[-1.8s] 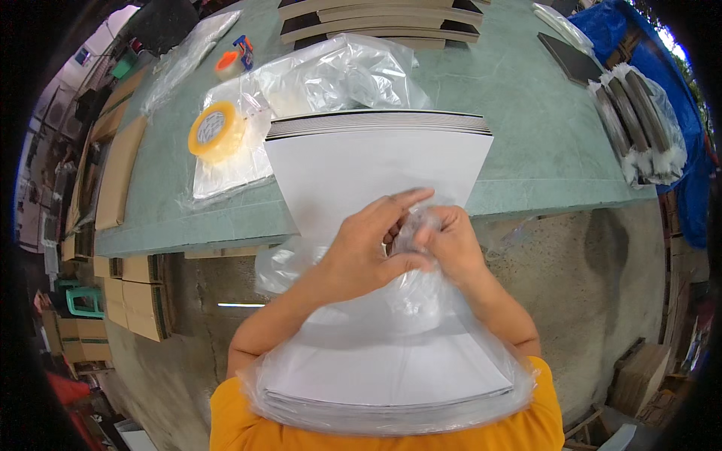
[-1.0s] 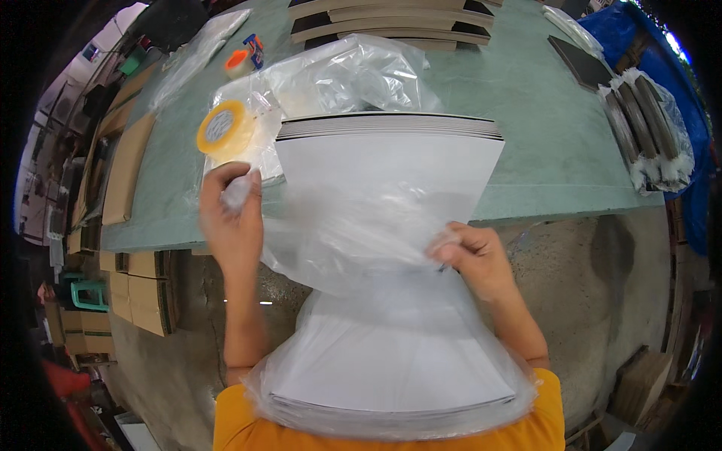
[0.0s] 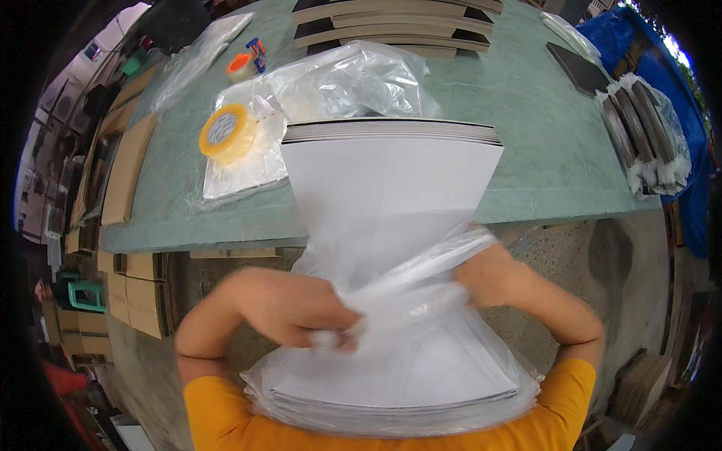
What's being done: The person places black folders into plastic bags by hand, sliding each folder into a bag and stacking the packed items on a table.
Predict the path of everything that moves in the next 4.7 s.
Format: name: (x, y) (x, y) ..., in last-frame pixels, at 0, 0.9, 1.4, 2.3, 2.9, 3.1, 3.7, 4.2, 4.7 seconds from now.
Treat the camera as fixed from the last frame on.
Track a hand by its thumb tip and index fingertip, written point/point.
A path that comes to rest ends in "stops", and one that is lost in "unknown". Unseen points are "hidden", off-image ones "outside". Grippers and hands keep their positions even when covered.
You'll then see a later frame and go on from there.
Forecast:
clear plastic bag: (406, 288) (381, 243) (396, 330) (390, 355) stops
clear plastic bag: hidden (264, 272) (309, 284) (367, 268) (382, 271) (382, 271) (361, 212) (390, 278) (408, 257)
black and white folder: (389, 197) (378, 267) (396, 330) (390, 355) stops
left hand: (334, 314)/(346, 301) (265, 237)/(274, 212) (316, 275)/(313, 266) (381, 219)/(377, 175) (366, 228)/(362, 229) (357, 209)/(349, 205) (314, 202)/(305, 178) (378, 220)/(387, 235) (339, 305)/(333, 291)
right hand: (471, 296)/(471, 287) (532, 250)/(517, 228) (465, 256)/(463, 256) (408, 270)/(409, 256) (426, 291)/(421, 237) (414, 255)/(424, 252) (445, 245)/(443, 243) (426, 320)/(411, 317) (458, 270)/(453, 257)

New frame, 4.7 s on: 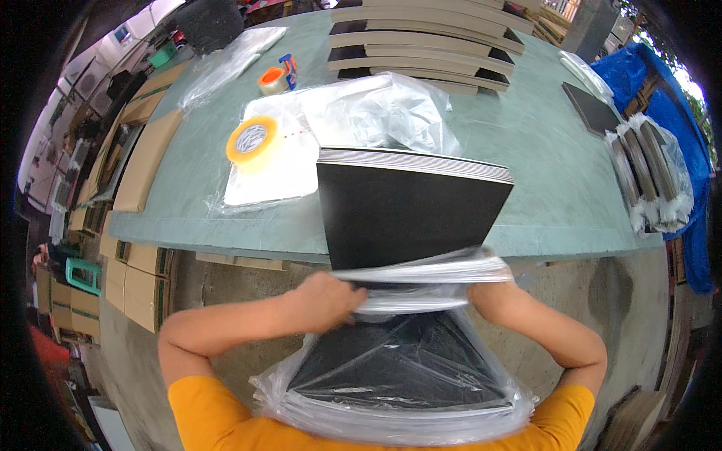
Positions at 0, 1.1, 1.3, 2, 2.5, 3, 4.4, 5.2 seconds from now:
clear plastic bag: (417, 282) (409, 281) (404, 312) (388, 359) stops
clear plastic bag: hidden hidden hidden hidden (403, 104) (316, 18) (447, 262) (416, 260)
black and white folder: (408, 220) (408, 281) (403, 311) (388, 359) stops
left hand: (348, 320)/(343, 306) (324, 298)/(333, 291) (322, 289)/(327, 286) (386, 152)/(383, 141) (398, 103)/(399, 94) (280, 32)/(294, 17) (409, 276)/(407, 268) (322, 236)/(318, 234)
right hand: (463, 297)/(459, 285) (460, 301)/(459, 291) (466, 285)/(468, 281) (409, 324)/(402, 311) (408, 321)/(401, 310) (408, 320)/(402, 309) (486, 249)/(470, 243) (502, 259)/(493, 270)

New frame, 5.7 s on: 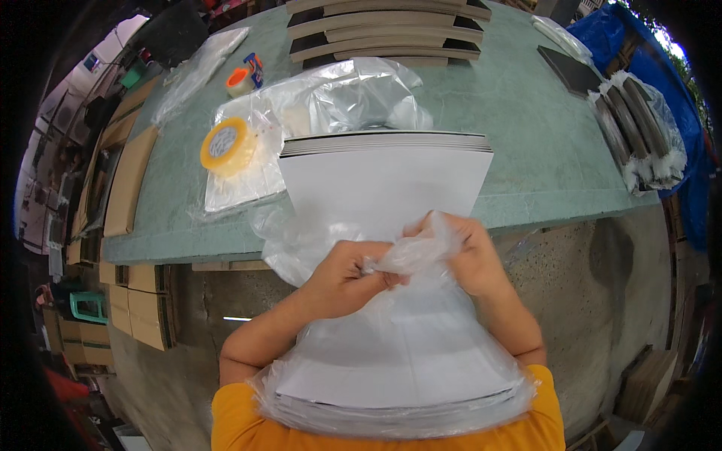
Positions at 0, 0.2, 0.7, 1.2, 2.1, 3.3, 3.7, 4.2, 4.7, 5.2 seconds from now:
clear plastic bag: (412, 254) (369, 288) (393, 271) (351, 190) (394, 353) stops
clear plastic bag: (299, 242) (281, 252) (265, 261) (251, 269) (276, 268) (397, 241) (375, 248) (338, 229) (481, 293) (421, 272)
clear plastic bag: hidden hidden hidden hidden hidden hidden (284, 234) (277, 269) (279, 235) (295, 261)
black and white folder: (384, 197) (384, 197) (384, 197) (363, 223) (394, 353) stops
left hand: (402, 279)/(409, 271) (375, 260)/(385, 265) (320, 296)/(322, 286) (250, 190)/(259, 150) (325, 322)/(332, 313) (399, 268)/(403, 211) (260, 216)/(254, 196) (265, 196)/(248, 185) (374, 262)/(381, 253) (331, 317)/(336, 309)
right hand: (454, 261)/(437, 251) (409, 339)/(401, 331) (466, 290)/(460, 278) (495, 203)/(483, 157) (485, 298)/(463, 298) (426, 250)/(416, 245) (460, 251)/(443, 237) (442, 265)/(439, 267) (417, 317)/(407, 313) (438, 301)/(451, 277)

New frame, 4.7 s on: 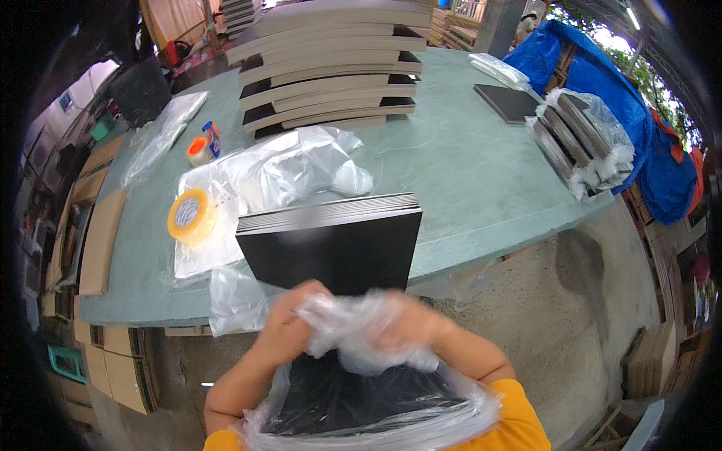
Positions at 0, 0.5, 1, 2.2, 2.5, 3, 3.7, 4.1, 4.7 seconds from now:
clear plastic bag: (355, 327) (353, 319) (229, 284) (356, 387) (338, 391) stops
clear plastic bag: (239, 300) (260, 322) (249, 325) (244, 354) (263, 350) (266, 342) (345, 316) (326, 287) (356, 316)
black and white folder: (336, 259) (336, 259) (316, 283) (359, 389) (338, 391) stops
left hand: (320, 316)/(326, 308) (295, 368)/(299, 361) (214, 266)/(217, 228) (293, 345)/(294, 341) (267, 344)/(269, 335) (351, 321)/(355, 313) (305, 297)/(292, 289) (253, 276)/(249, 280) (335, 300)/(331, 310)
right hand: (365, 358)/(358, 356) (393, 343)/(403, 321) (438, 244)/(410, 212) (410, 319)/(410, 321) (426, 299)/(419, 307) (351, 350)/(349, 337) (372, 303)/(375, 303) (397, 284)/(395, 300) (358, 348)/(347, 341)

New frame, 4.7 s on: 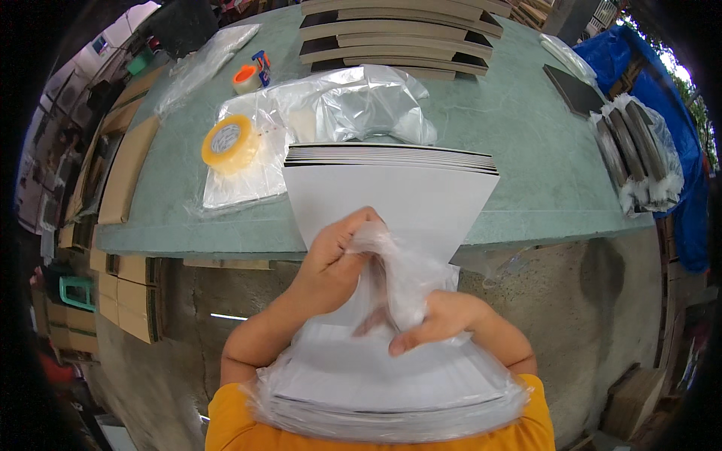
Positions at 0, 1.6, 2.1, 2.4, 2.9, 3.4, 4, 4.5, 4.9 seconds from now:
clear plastic bag: (404, 276) (375, 221) (388, 282) (402, 313) (388, 350) stops
clear plastic bag: hidden hidden hidden hidden (351, 110) (373, 103) (354, 94) (338, 85) (334, 250)
black and white folder: (389, 205) (383, 221) (389, 298) (401, 313) (388, 350) stops
left hand: (395, 256)/(387, 267) (265, 240)/(261, 219) (271, 275)/(290, 253) (318, 291)/(323, 291) (359, 332)/(369, 325) (357, 112)/(353, 95) (343, 48)/(345, 47) (305, 20)/(306, 31) (365, 292)/(365, 283)
right hand: (410, 316)/(394, 303) (518, 204)/(519, 180) (503, 278)/(491, 264) (435, 283)/(436, 283) (398, 341)/(384, 326) (390, 318)/(382, 305) (393, 313)/(384, 302) (390, 312)/(383, 302) (399, 306)/(393, 280)

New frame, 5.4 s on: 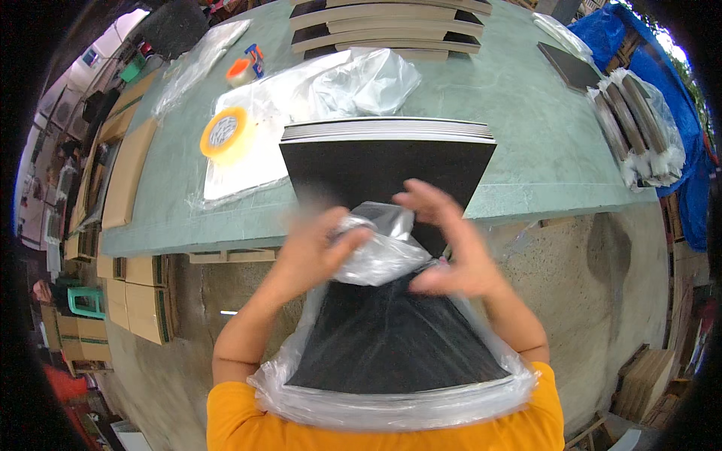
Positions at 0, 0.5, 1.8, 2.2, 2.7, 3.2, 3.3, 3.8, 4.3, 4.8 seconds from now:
clear plastic bag: (375, 246) (376, 221) (412, 226) (409, 290) (425, 285) (419, 223) (359, 205) (387, 200) (401, 282) (390, 325)
black and white folder: (386, 186) (386, 186) (386, 186) (386, 186) (386, 186) (386, 186) (386, 186) (379, 219) (399, 281) (388, 322)
left hand: (358, 227)/(354, 229) (301, 209)/(313, 215) (432, 273)/(422, 261) (386, 208)/(381, 233) (373, 334)/(377, 324) (297, 264)/(291, 259) (248, 188)/(246, 171) (264, 197)/(271, 174) (302, 273)/(315, 263) (341, 333)/(360, 324)
right hand: (421, 253)/(419, 192) (457, 221)/(431, 217) (464, 255)/(466, 224) (447, 364)/(435, 342) (469, 303)/(458, 285) (520, 192)/(520, 178) (502, 205)/(495, 178) (525, 220)/(519, 199) (471, 265)/(462, 256) (481, 327)/(444, 328)

